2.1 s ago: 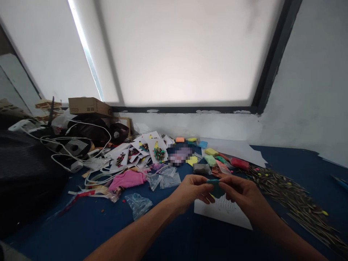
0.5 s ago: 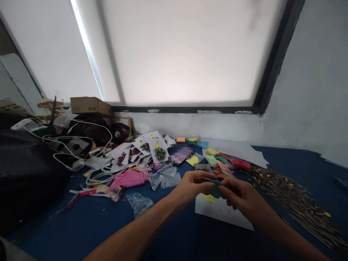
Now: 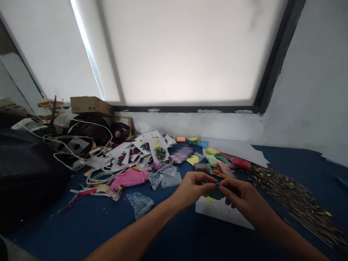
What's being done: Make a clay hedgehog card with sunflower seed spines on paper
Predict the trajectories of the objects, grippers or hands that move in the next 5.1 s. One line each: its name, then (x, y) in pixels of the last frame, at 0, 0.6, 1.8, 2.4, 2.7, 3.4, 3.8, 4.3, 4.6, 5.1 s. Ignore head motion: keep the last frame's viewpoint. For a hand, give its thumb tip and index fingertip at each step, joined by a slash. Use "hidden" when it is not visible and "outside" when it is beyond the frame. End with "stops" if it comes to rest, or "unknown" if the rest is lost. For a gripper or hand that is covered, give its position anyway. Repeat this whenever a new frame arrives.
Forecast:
left hand: (220, 185)/(218, 183) (218, 181)/(216, 179) (224, 194)/(216, 187) (221, 189)/(215, 185) (220, 189)/(214, 187) (221, 192)/(217, 182) (220, 200)/(215, 186) (221, 203)/(217, 190) (221, 208)/(215, 188) (225, 199)/(218, 191)
right hand: (216, 187)/(217, 195) (214, 188)/(220, 199) (216, 187)/(216, 194) (218, 183)/(218, 194) (218, 184)/(213, 183) (218, 184)/(221, 197) (216, 188)/(219, 198) (217, 185)/(216, 190) (214, 189)/(217, 198) (219, 182)/(217, 187)

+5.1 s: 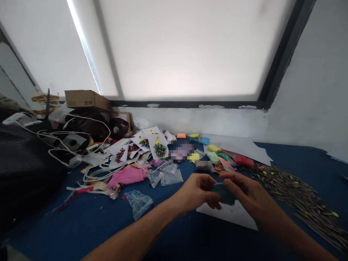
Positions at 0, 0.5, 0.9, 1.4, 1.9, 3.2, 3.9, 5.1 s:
teal clay piece: (224, 193) (219, 181) (231, 190) (228, 198) (226, 199) (226, 198) (225, 197) (222, 194)
left hand: (229, 200)/(221, 191) (221, 178)/(213, 180) (215, 188)/(217, 182) (209, 207)/(216, 187) (210, 208)/(216, 189) (210, 208)/(225, 200) (213, 210)/(224, 205) (211, 205)/(216, 199)
right hand: (222, 182)/(219, 186) (220, 189)/(219, 192) (229, 184)/(228, 190) (227, 189)/(227, 196) (228, 191)/(226, 192) (241, 200)/(220, 194) (239, 197)/(219, 188) (234, 211)/(217, 203)

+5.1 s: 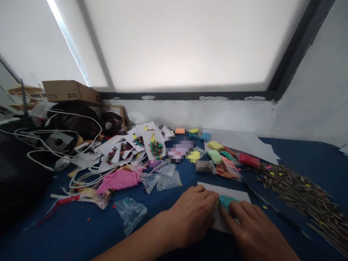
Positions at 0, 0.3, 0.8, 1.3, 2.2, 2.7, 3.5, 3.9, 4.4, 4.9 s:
left hand: (213, 216)/(219, 208) (214, 216)/(219, 209) (213, 218)/(224, 210) (215, 224)/(229, 210) (215, 224)/(228, 213) (214, 225)/(228, 214) (214, 220)/(228, 210) (201, 208)/(220, 192) (204, 207)/(221, 201) (201, 211)/(223, 200)
right hand: (239, 224)/(221, 214) (244, 216)/(223, 207) (247, 209)/(228, 202) (240, 208)/(224, 202) (237, 207)/(219, 196) (237, 206)/(215, 193) (243, 206)/(222, 197) (244, 210)/(219, 200) (245, 208)/(219, 199) (245, 208)/(222, 197)

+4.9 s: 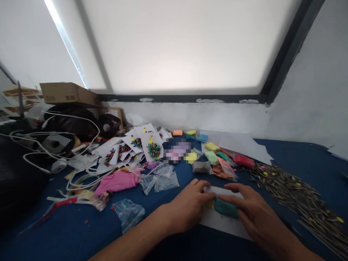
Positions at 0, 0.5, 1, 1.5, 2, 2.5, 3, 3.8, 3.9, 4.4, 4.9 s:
left hand: (198, 210)/(218, 199) (198, 209)/(217, 202) (199, 206)/(218, 198) (202, 206)/(218, 201) (207, 210)/(219, 189) (208, 213)/(218, 191) (207, 212)/(221, 196) (209, 218)/(227, 213) (212, 222)/(227, 214) (218, 224)/(233, 215) (217, 223)/(232, 216)
right hand: (240, 206)/(217, 197) (239, 204)/(214, 195) (238, 210)/(214, 201) (241, 213)/(216, 202) (240, 219)/(216, 206) (246, 218)/(222, 205) (250, 217)/(226, 204) (231, 213)/(221, 198) (230, 212)/(221, 197) (230, 208)/(223, 195) (231, 212)/(226, 199)

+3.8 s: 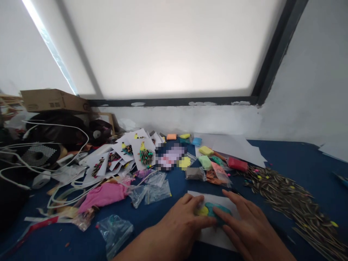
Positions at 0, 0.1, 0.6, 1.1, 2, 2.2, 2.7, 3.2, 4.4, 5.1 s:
left hand: (201, 231)/(219, 224) (204, 236)/(220, 225) (210, 238)/(226, 226) (210, 236)/(225, 227) (208, 243)/(224, 228) (209, 243)/(223, 228) (201, 226)/(213, 216) (211, 218)/(211, 205) (207, 225)/(213, 208) (208, 228)/(214, 205)
right hand: (225, 224)/(214, 207) (223, 223)/(214, 206) (224, 218)/(216, 204) (225, 222)/(219, 208) (221, 219)/(214, 207) (222, 216)/(214, 205) (221, 217)/(213, 202) (221, 218)/(215, 202) (228, 224)/(220, 206) (231, 232)/(227, 209)

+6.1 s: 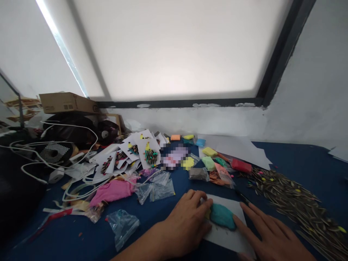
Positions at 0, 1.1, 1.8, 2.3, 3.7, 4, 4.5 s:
left hand: (209, 226)/(217, 204) (210, 226)/(227, 219) (210, 229)/(227, 223) (211, 235)/(228, 226) (216, 243)/(228, 236) (221, 242)/(229, 234) (223, 242)/(226, 237)
right hand: (235, 250)/(229, 218) (248, 229)/(239, 225) (234, 224)/(239, 216) (236, 221)/(240, 218) (259, 251)/(231, 224) (254, 249)/(227, 224) (257, 253)/(232, 227)

